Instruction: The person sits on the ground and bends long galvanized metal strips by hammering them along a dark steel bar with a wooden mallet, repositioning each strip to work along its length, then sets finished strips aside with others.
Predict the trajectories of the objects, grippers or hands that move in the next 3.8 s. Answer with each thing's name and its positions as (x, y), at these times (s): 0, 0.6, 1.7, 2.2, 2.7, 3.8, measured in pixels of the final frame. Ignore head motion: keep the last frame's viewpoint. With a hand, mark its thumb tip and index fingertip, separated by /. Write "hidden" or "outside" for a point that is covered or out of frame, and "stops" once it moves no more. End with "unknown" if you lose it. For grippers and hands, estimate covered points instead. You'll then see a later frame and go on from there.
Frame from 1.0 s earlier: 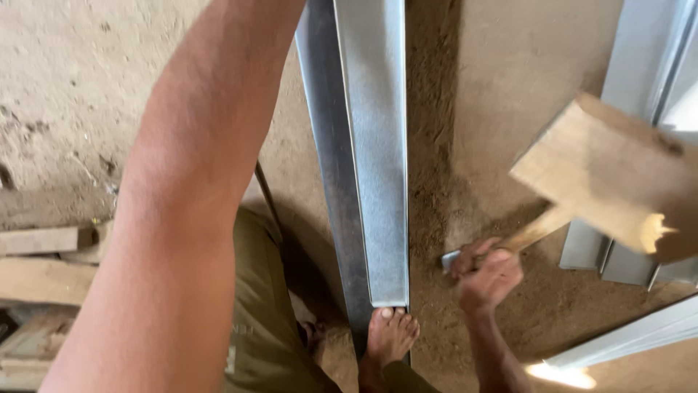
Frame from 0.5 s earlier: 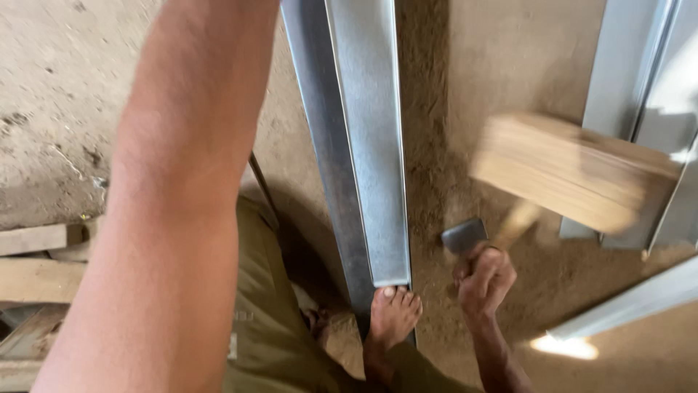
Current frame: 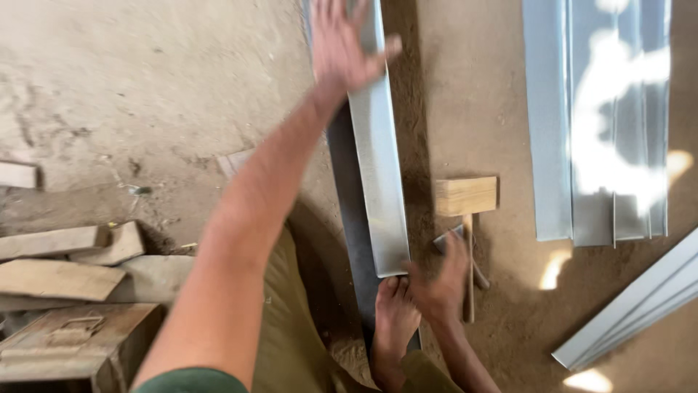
long galvanized metal strip: (373, 122) (358, 91) (376, 102) (403, 106) (385, 96) (377, 88)
left hand: (402, 44)/outside (418, 216)/(371, 169) (402, 230)/(383, 185) (411, 237)/(395, 191) (402, 233)/(387, 189) (391, 165)/(358, 137)
right hand: (405, 264)/(450, 234) (396, 258)/(398, 250) (408, 284)/(407, 281) (414, 289)/(414, 287) (409, 290)/(406, 284) (404, 248)/(424, 221)

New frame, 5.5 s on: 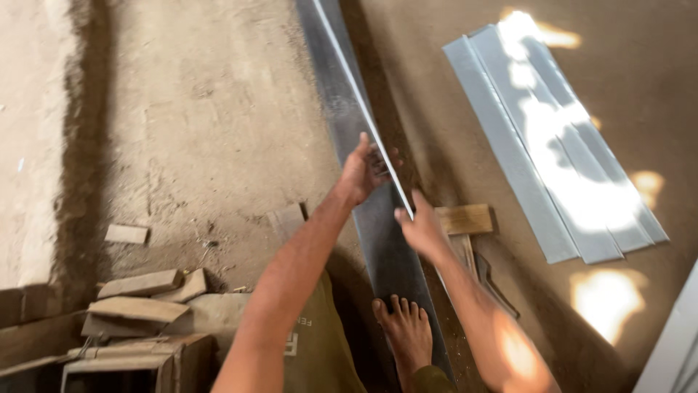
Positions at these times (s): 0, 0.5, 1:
long galvanized metal strip: (361, 103) (408, 209) (436, 294)
left hand: (361, 131)/(389, 143) (352, 134)/(382, 146) (384, 300)/(401, 299)
right hand: (400, 212)/(412, 197) (386, 313)/(380, 298) outside

